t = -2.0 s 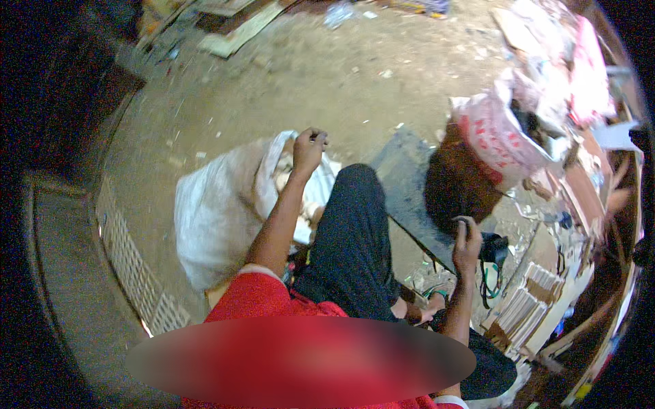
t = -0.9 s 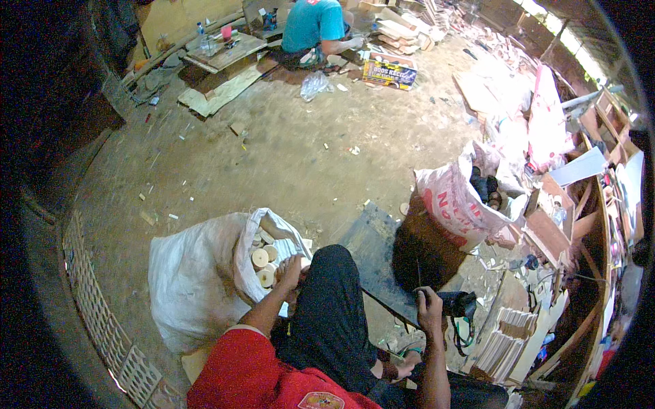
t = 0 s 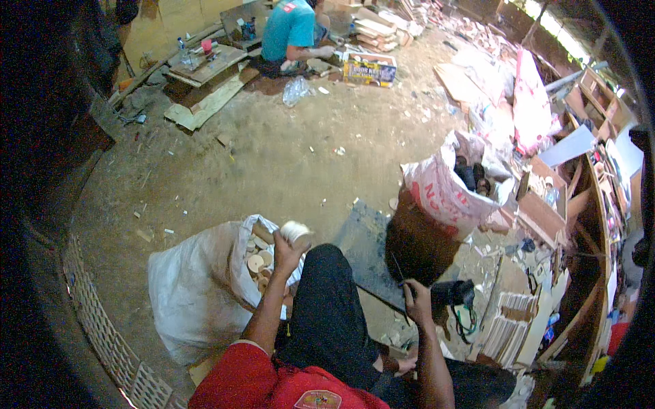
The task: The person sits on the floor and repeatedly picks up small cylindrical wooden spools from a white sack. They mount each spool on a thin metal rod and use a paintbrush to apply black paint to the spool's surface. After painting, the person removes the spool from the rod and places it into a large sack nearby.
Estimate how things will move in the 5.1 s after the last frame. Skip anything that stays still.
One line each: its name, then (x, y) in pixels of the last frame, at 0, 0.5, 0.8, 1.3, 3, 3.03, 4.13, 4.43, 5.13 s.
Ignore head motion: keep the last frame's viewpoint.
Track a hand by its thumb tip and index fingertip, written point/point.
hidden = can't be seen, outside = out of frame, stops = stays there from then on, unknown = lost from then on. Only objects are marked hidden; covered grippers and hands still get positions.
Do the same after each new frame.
thin metal rod: (400, 274) (393, 284) (396, 283) (401, 282) (428, 328) (430, 328) (421, 320) (424, 318) (429, 319)
short stack of wooden discs: (296, 234) (365, 231) (373, 232) (386, 236) (380, 237) (379, 237) (379, 226) (387, 232) (404, 255)
left hand: (308, 242)/(287, 229) (377, 247)/(355, 222) (383, 245)/(362, 219) (391, 261)/(377, 229) (380, 227)/(374, 220) (377, 226)/(372, 220) (378, 209)/(386, 215) (382, 214)/(386, 220) (406, 248)/(400, 238)

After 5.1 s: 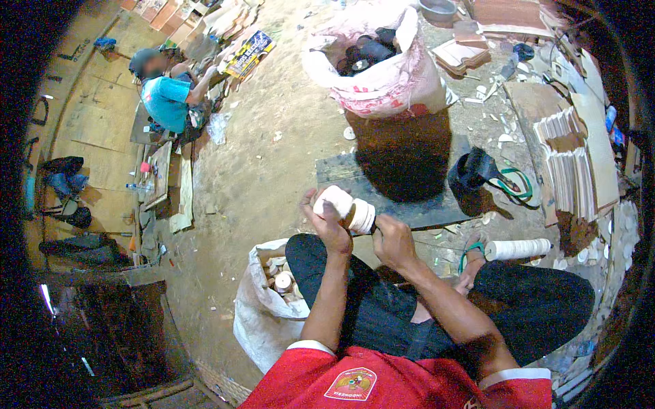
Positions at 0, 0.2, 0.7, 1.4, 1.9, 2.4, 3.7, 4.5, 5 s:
thin metal rod: (430, 243) (440, 230) (478, 232) (493, 156) (494, 57) (309, 192) (301, 168) (284, 185) (296, 188)
short stack of wooden discs: (337, 206) (362, 206) (500, 256) hidden (475, 106) (325, 215) (337, 170) (325, 181) (337, 182)
long stack of wooden discs: (518, 248) (518, 248) (528, 242) (636, 192) (438, 127) (377, 186) (356, 185) (349, 192) (355, 194)
wide paintbrush with red-tipped handle: (486, 169) (486, 169) (486, 169) (486, 169) (486, 169) (486, 169) (521, 129) (559, 67) (545, 96)
left hand: (325, 202)/(325, 191) (330, 199)/(344, 183) (458, 195)/(447, 190) (232, 257)/(248, 249) (201, 279)/(217, 274) (328, 178)/(325, 161) (318, 162)/(323, 155) (303, 176)/(305, 167) (315, 178)/(318, 170)
right hand: (379, 228)/(376, 223) (388, 222)/(381, 212) (568, 230)/(571, 217) unknown

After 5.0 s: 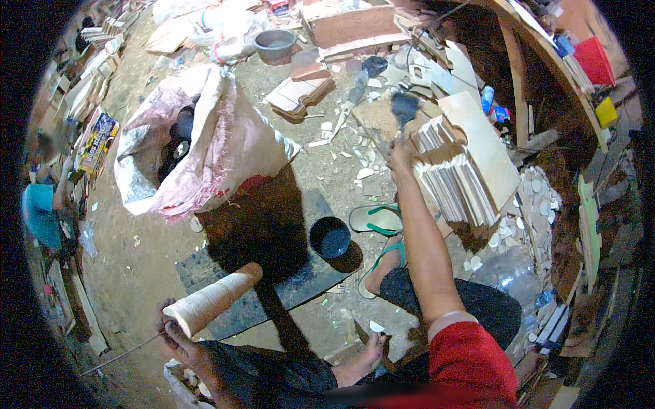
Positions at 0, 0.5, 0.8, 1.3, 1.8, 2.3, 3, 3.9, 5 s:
thin metal rod: (154, 338) (166, 307) (143, 294) (135, 304) (140, 311) (136, 306) (129, 309) (129, 315) (128, 314)
short stack of wooden discs: (186, 316) (193, 305) (181, 297) (171, 302) (181, 308) (174, 304) (165, 303) (162, 303) (159, 304)
long stack of wooden discs: (221, 296) (219, 301) (212, 301) (210, 301) (217, 303) (213, 301) (207, 297) (211, 288) (207, 286)
wide paintbrush with red-tipped handle: (403, 118) (365, 133) (287, 199) (355, 209) (332, 228) (352, 215) (334, 218) (293, 261) (231, 292)
left hand: (164, 323)/(165, 309) (176, 304)/(181, 297) (162, 294)/(164, 286) (154, 298)/(158, 287) (163, 305)/(161, 292) (159, 301)/(159, 297) (147, 298)/(147, 298) (144, 299)/(145, 298) (141, 303)/(145, 306)
right hand: (393, 135)/(394, 145) (421, 172)/(420, 166) (290, 230)/(269, 202) (344, 214)/(348, 217) (318, 242)/(328, 229) (342, 221)/(349, 221) (313, 233)/(317, 228) (277, 270)/(280, 265) (254, 288)/(255, 288)

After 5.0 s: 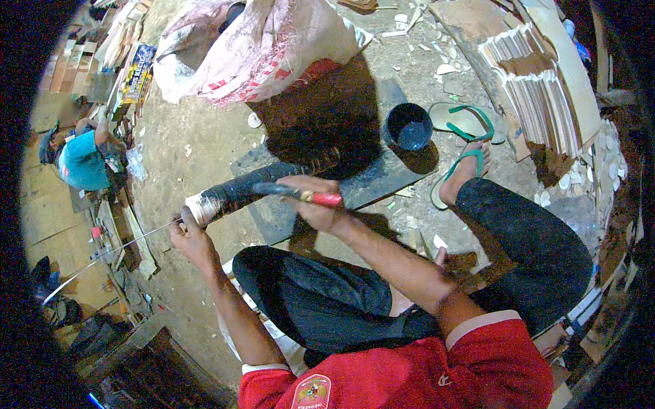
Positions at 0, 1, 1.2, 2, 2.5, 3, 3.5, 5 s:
wide paintbrush with red-tipped handle: (290, 191) (344, 153) (320, 172) (287, 210) (308, 195) (365, 163) (354, 166) (324, 168)
right hand: (316, 183)/(317, 183) (350, 160)/(353, 155) (327, 175)/(325, 168) (315, 196)/(306, 183) (322, 184)/(318, 175) (342, 167)/(344, 162) (345, 164)/(351, 159) (328, 161)/(332, 158)

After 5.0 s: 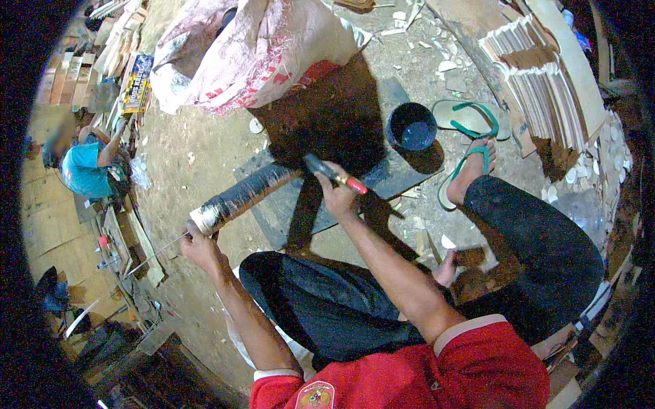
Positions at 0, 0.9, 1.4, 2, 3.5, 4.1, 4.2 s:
wide paintbrush with red-tipped handle: (327, 172) (341, 169) (353, 167) (363, 172) (354, 171) (276, 200) (296, 188)
left hand: (188, 220)/(195, 221) (187, 216)/(193, 217) (188, 218)/(194, 218) (189, 222)/(195, 220) (192, 217)/(200, 218) (191, 212)/(194, 205) (192, 212)/(193, 204)
right hand: (332, 165)/(336, 161) (336, 165)/(342, 159) (340, 166)/(348, 158) (343, 162)/(353, 155) (335, 168)/(343, 160) (281, 203)/(281, 192) (290, 195)/(291, 186)

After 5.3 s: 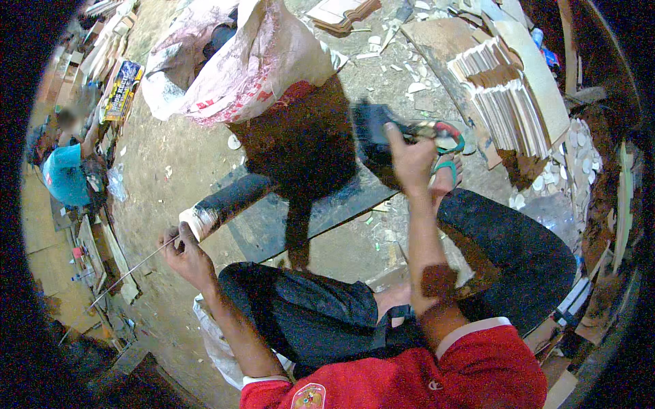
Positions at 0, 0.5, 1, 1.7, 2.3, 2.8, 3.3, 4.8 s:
thin metal rod: (166, 243) (165, 227) (157, 237) (156, 225) (156, 231) (157, 233) (161, 242) (153, 253)
short stack of wooden discs: (201, 220) (209, 210) (202, 218) (199, 210) (195, 212) (200, 218) (202, 223) (193, 226)
long stack of wooden discs: (244, 192) (257, 194) (253, 198) (254, 193) (251, 192) (256, 196) (256, 199) (245, 196)
wide paintbrush with red-tipped handle: (397, 131) (382, 137) (398, 137) (266, 214) (348, 184) (354, 180) (313, 177) (325, 186)
left hand: (179, 225)/(185, 229) (189, 206)/(191, 214) (186, 219)/(184, 219) (181, 210)/(181, 205) (173, 214)/(174, 212) (179, 221)/(179, 215) (184, 227)/(181, 215) (171, 229)/(177, 233)
right hand: (383, 138)/(393, 144) (378, 144)/(391, 137) (399, 130)/(400, 136) (280, 214)/(277, 203) (327, 183)/(328, 176) (336, 179)/(339, 175) (316, 179)/(316, 172) (308, 192)/(312, 181)

